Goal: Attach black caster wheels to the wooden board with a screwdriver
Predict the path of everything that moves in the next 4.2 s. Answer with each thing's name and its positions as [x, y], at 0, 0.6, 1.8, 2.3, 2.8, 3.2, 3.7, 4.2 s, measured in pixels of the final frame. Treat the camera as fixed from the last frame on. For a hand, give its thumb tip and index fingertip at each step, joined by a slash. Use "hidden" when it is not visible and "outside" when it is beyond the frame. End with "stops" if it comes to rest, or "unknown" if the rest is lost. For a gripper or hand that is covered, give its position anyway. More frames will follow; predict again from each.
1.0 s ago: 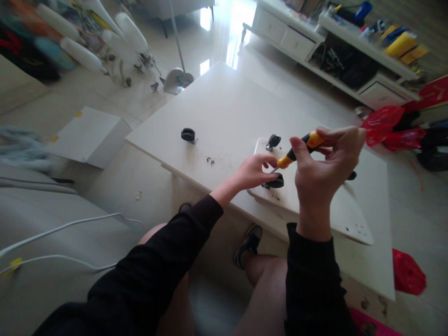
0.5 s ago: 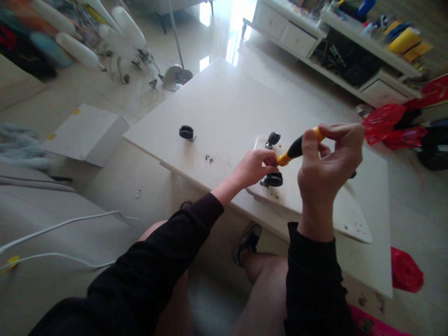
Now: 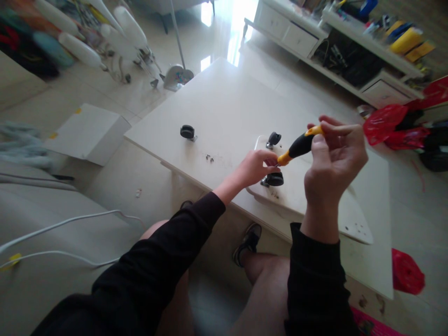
right hand: [313, 135]/[319, 133] [302, 135]/[319, 137] [305, 137]/[317, 132] [303, 140]/[316, 133] [308, 138]/[322, 132] [301, 138]/[318, 134] [303, 139]/[317, 138] [292, 138]/[311, 129]

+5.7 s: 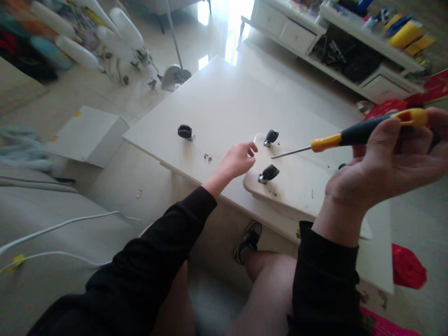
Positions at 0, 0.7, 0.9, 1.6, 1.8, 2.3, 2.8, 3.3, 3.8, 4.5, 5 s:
yellow and black screwdriver: [354, 135] [394, 228] [382, 250] [340, 240] [326, 243] [330, 231] [315, 242] [385, 242] [316, 191] [329, 183] [323, 178]
pale wooden board with casters: [304, 187] [308, 185] [302, 180] [299, 172] [298, 166] [291, 162] [280, 159] [282, 155] stops
small metal screw: hidden hidden hidden hidden hidden hidden hidden hidden [209, 159] [230, 158] [257, 173]
left hand: [249, 161]/[258, 154] [255, 192]/[244, 191] [249, 164]/[241, 168] [278, 175]/[276, 162] [272, 167]/[266, 154] [282, 210]/[261, 168] unknown
right hand: [390, 122]/[417, 115] [377, 217]/[386, 218] [367, 230]/[369, 234] [334, 214]/[330, 215] [310, 217]/[311, 219] [323, 205]/[324, 203] [305, 214]/[302, 211] [382, 228]/[393, 207] [340, 182]/[342, 176] [359, 179]/[357, 176] [348, 174]/[350, 171]

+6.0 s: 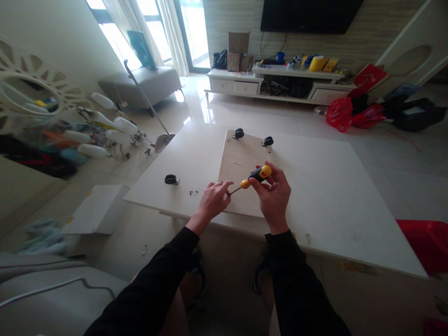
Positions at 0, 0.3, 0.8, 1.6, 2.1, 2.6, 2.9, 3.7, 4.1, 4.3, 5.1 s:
yellow and black screwdriver: [252, 179] [256, 179] [253, 180] [258, 178] [271, 175] [268, 175] [267, 176] [271, 177] [268, 176] [263, 175] [255, 176]
black caster wheel: [171, 179] [171, 179] [171, 179] [171, 179] [172, 180] [173, 180] [174, 180] [220, 193] [223, 196] stops
small metal screw: [230, 194] [230, 194] [231, 196] [234, 195] [250, 191] [248, 191] [248, 192] [253, 195] [249, 194] [247, 194] [238, 197]
left hand: [227, 195]/[234, 184] [227, 196]/[234, 184] [229, 199]/[236, 187] [179, 183]/[169, 176] [179, 184]/[167, 178] unknown
right hand: [248, 180]/[263, 164] [252, 175]/[269, 169] [249, 177]/[263, 166] [255, 174]/[269, 165] [267, 171]/[283, 157] [266, 171]/[279, 159] [264, 172]/[276, 160] [268, 173]/[280, 162] [264, 171]/[275, 160] [259, 171]/[270, 159] [252, 171]/[262, 159]

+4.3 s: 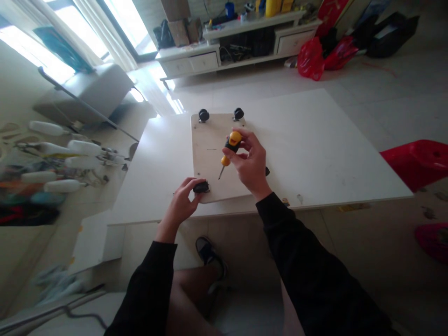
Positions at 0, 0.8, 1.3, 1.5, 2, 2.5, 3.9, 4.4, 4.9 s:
yellow and black screwdriver: [230, 151] [221, 156] [217, 157] [215, 158] [213, 158] stops
black caster wheel: [201, 188] [203, 188] [205, 188] [206, 187] [208, 187] [211, 187] stops
small metal screw: [219, 178] [209, 185] [212, 186] [213, 188] [215, 190] [218, 190] hidden hidden hidden
left hand: [202, 192]/[207, 181] [202, 192]/[207, 180] [204, 192]/[207, 181] [203, 192]/[205, 180] [202, 192]/[204, 180] [202, 192]/[203, 180] [203, 194]/[199, 183] stops
right hand: [223, 149]/[231, 131] [214, 152]/[223, 134] [209, 157]/[213, 133] [210, 157]/[208, 130] [214, 154]/[204, 134] [213, 150]/[204, 139] [202, 161]/[203, 152] [209, 159]/[200, 147] [211, 161]/[203, 147]

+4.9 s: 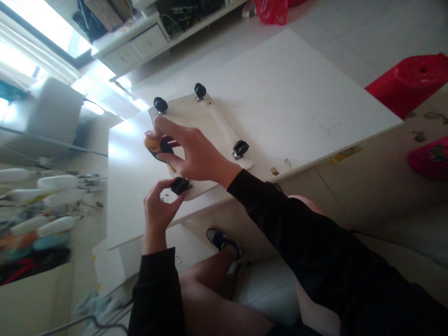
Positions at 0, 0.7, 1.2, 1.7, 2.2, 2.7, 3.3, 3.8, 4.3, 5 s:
yellow and black screwdriver: [164, 153] [169, 155] [169, 155] [168, 153] [168, 153] [191, 119] [194, 123] [194, 123] [196, 121] [198, 123]
small metal screw: hidden hidden hidden hidden hidden hidden hidden hidden [163, 200] [168, 180]
left hand: [184, 191]/[175, 182] [184, 191]/[176, 182] [184, 191]/[175, 182] [185, 190]/[175, 181] [185, 191]/[175, 181] [180, 191]/[171, 177] [173, 190]/[166, 180] unknown
right hand: [161, 155]/[146, 140] [158, 154]/[147, 142] [165, 153]/[147, 137] [164, 155]/[150, 137] [157, 156]/[149, 136] [174, 110]/[185, 93] [179, 115]/[188, 99] [173, 107]/[190, 100] [182, 112]/[191, 99] [201, 100]/[211, 89]

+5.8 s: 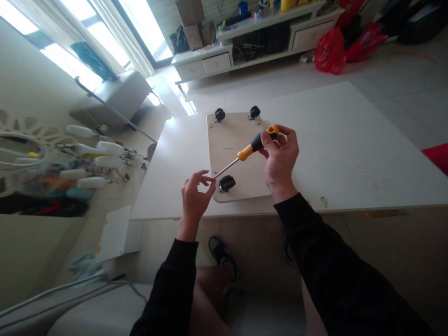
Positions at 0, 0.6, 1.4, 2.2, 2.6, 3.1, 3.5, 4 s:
yellow and black screwdriver: [252, 147] [246, 152] [269, 141] [263, 150] [258, 152] [245, 160] stops
small metal screw: [214, 178] [214, 180] [222, 168] [233, 189] [230, 190] [225, 192] stops
left hand: [213, 182]/[209, 173] [212, 183]/[212, 175] [218, 189]/[217, 176] [219, 188]/[218, 170] [221, 189]/[220, 169] [219, 191]/[219, 173] stops
right hand: [261, 133]/[272, 128] [248, 139]/[265, 132] [282, 127]/[294, 125] [267, 133]/[279, 123] [259, 137]/[272, 126] [240, 151]/[256, 135] [237, 154]/[252, 136] [238, 153]/[253, 136]

